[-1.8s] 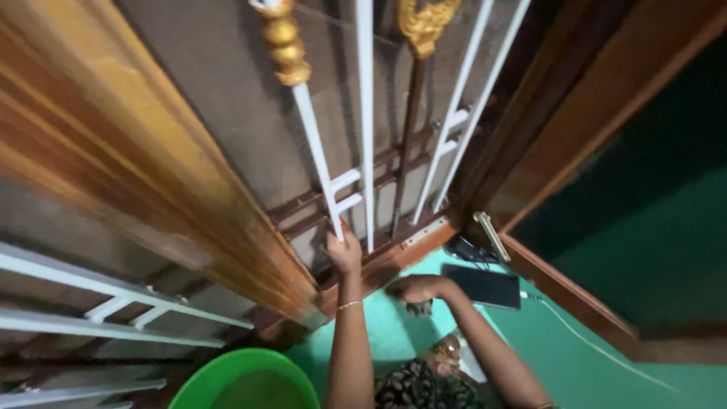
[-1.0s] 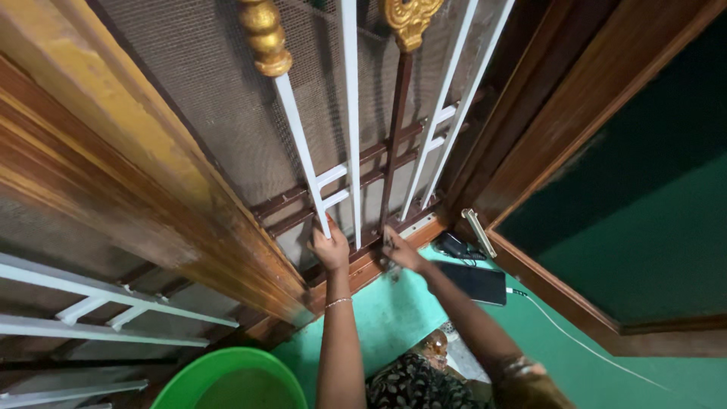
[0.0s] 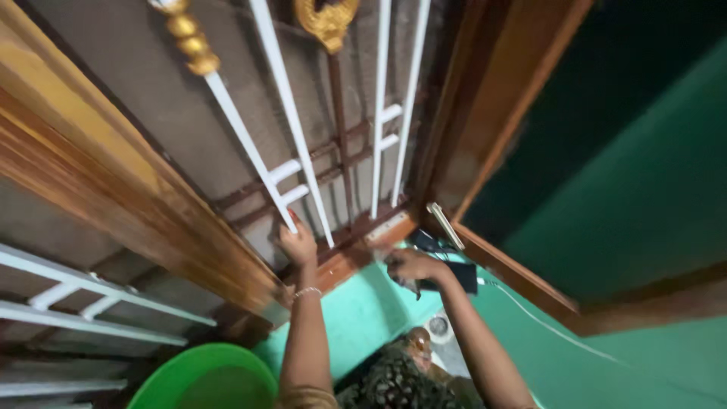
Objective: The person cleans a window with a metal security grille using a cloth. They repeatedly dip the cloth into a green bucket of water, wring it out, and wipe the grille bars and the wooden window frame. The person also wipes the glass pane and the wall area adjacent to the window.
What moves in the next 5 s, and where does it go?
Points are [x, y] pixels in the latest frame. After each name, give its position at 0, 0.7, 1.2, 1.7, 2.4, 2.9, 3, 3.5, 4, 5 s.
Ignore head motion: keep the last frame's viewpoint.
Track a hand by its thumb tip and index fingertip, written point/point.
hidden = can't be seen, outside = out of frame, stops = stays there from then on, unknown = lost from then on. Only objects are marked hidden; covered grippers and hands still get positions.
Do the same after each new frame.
grey patterned cloth: [402, 274] [453, 251] [413, 250] [389, 209] [391, 203] [392, 209] [383, 230] [389, 203] [392, 209] [377, 240]
left hand: [294, 213]/[297, 223] [384, 251]/[353, 227] [345, 198]/[372, 188] [356, 204]/[368, 178] [357, 187]/[359, 165] [354, 194]/[355, 177] [355, 195]/[354, 177] [352, 195]/[354, 178] [351, 186]/[352, 170] [344, 198]/[340, 181]
right hand: [390, 273]/[381, 256] [450, 246]/[461, 238] [408, 255]/[428, 233] [376, 220]/[391, 200] [383, 216]/[388, 209] [388, 224]/[389, 213] [388, 247]/[392, 225] [395, 211]/[390, 194] [391, 214]/[392, 199] [377, 251]/[374, 236]

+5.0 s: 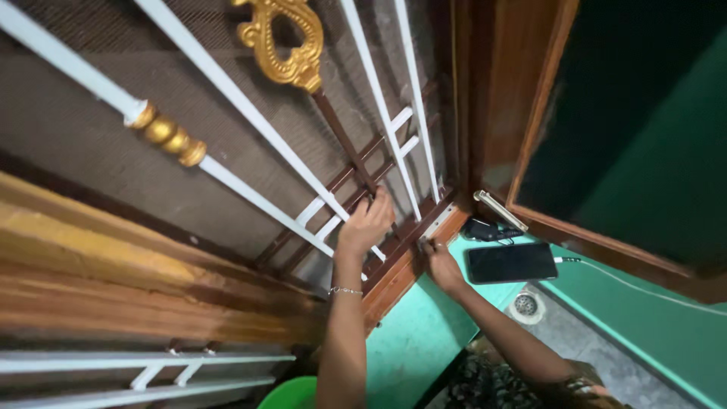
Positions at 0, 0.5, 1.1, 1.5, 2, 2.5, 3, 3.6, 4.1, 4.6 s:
grey patterned cloth: [426, 247] [408, 228] [431, 226] [407, 264] [418, 235] [417, 230] [459, 205] [446, 189] [452, 191] [446, 195]
right hand: [427, 259]/[422, 243] [419, 237]/[413, 219] [429, 237]/[430, 223] [423, 274]/[422, 263] [428, 246]/[424, 236] [432, 242]/[416, 221] [455, 213]/[460, 200] [449, 204]/[448, 184] [461, 213]/[457, 200] [441, 202]/[448, 195]

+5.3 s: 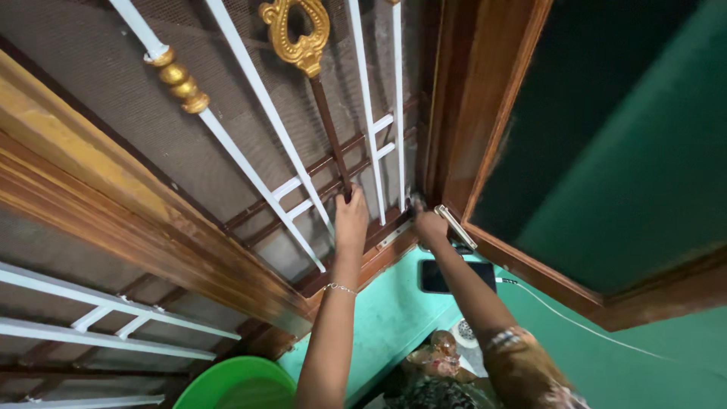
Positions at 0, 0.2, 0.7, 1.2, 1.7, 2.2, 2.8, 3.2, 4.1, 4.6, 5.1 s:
grey patterned cloth: [416, 202] [418, 199] [415, 252] [417, 208] [410, 252] [434, 145] [428, 193] [420, 200] [404, 289] [273, 384] outside
left hand: [356, 208]/[353, 196] [361, 206]/[357, 196] [369, 203]/[366, 190] [359, 212]/[356, 198] [365, 206]/[362, 195] [367, 206]/[366, 194] [363, 205]/[366, 195] [362, 208]/[364, 195] [369, 275]/[377, 248] [280, 392]/[266, 384] outside
right hand: [422, 218]/[420, 195] [420, 220]/[421, 196] [425, 268]/[410, 258] [405, 223]/[405, 201] [422, 260]/[413, 241] [437, 161]/[437, 149] [437, 204]/[434, 206] [416, 204]/[420, 205] [428, 297]/[403, 277] [279, 388]/[275, 374] outside

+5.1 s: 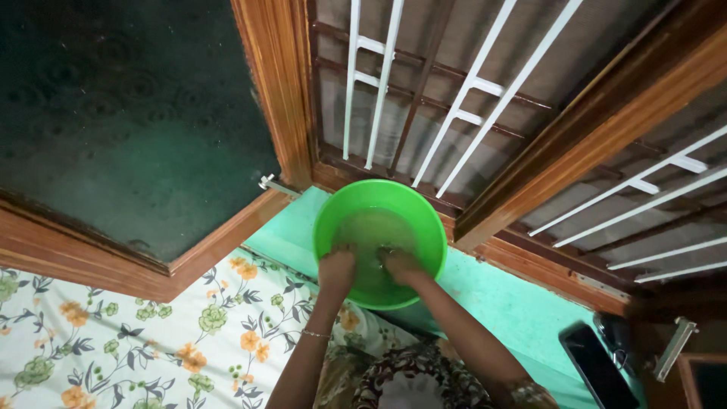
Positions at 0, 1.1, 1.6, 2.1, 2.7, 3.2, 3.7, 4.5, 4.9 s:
grey patterned cloth: [385, 257] [392, 218] [372, 223] [375, 221] [372, 216] [374, 228] [382, 239] [374, 241] [388, 229]
left hand: [350, 262]/[351, 251] [349, 261]/[349, 254] [343, 264]/[350, 253] [342, 264]/[347, 252] [345, 265]/[350, 250] [346, 266]/[347, 256] [344, 264]/[348, 252] [373, 250]/[372, 243] [378, 254]/[380, 244]
right hand: [386, 265]/[380, 257] [405, 188]/[389, 200] [375, 231]/[372, 217] [374, 222]/[373, 206] [359, 213]/[363, 222] [367, 234]/[372, 235] [370, 239]/[363, 230] [364, 236]/[384, 249] [368, 227]/[383, 240]

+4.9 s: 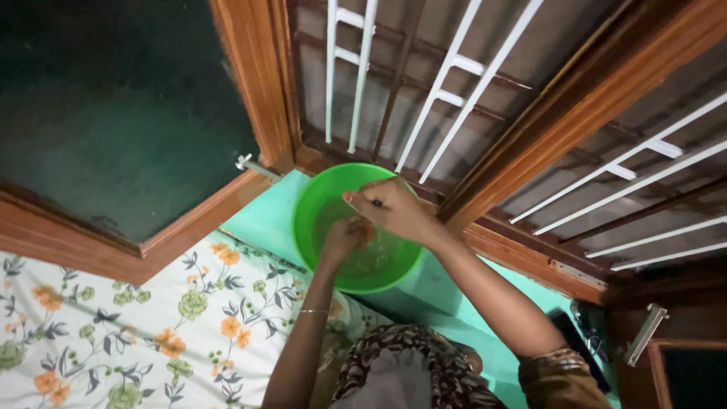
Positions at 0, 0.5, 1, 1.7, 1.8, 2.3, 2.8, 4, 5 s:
grey patterned cloth: [374, 203] [385, 229] [549, 232] [612, 212] [612, 215] [611, 228] [571, 243] [621, 268] outside
left hand: [364, 234]/[367, 223] [370, 223]/[373, 219] [534, 232]/[536, 230] [623, 163]/[621, 164] [617, 143]/[619, 148] [644, 145]/[639, 159] [649, 221]/[639, 222] [595, 236]/[609, 220] outside
right hand: [354, 201]/[369, 215] [396, 242]/[397, 223] [594, 228]/[581, 209] [623, 255]/[633, 244] [628, 260]/[633, 250] [638, 279]/[632, 270] [592, 272]/[566, 260] [629, 298]/[656, 269] outside

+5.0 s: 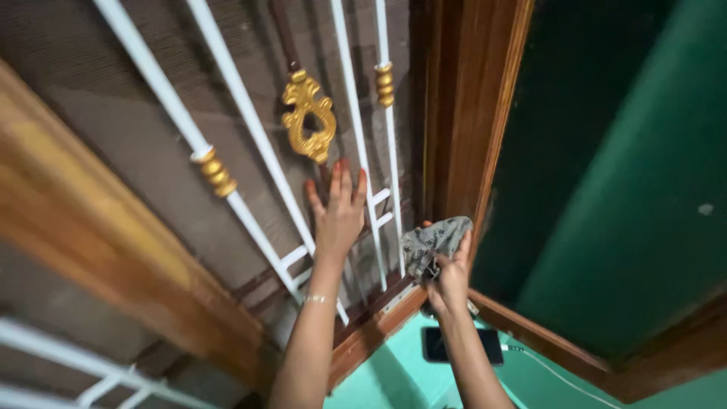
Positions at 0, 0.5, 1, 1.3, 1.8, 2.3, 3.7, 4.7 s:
grey patterned cloth: [433, 245] [409, 183] [411, 198] [404, 204] [416, 213] [406, 213] [446, 274] [396, 215]
left hand: [357, 195]/[361, 166] [361, 195]/[346, 167] [359, 193]/[351, 171] [360, 192]/[353, 175] [359, 198]/[356, 185] [360, 199]/[358, 186] [363, 198]/[362, 184] [357, 198]/[351, 183]
right hand: [435, 253]/[468, 223] [401, 196]/[413, 166] [411, 206]/[412, 175] [406, 217]/[398, 187] [416, 227]/[423, 192] [403, 222]/[409, 187] [453, 241]/[430, 248] [401, 232]/[392, 215]

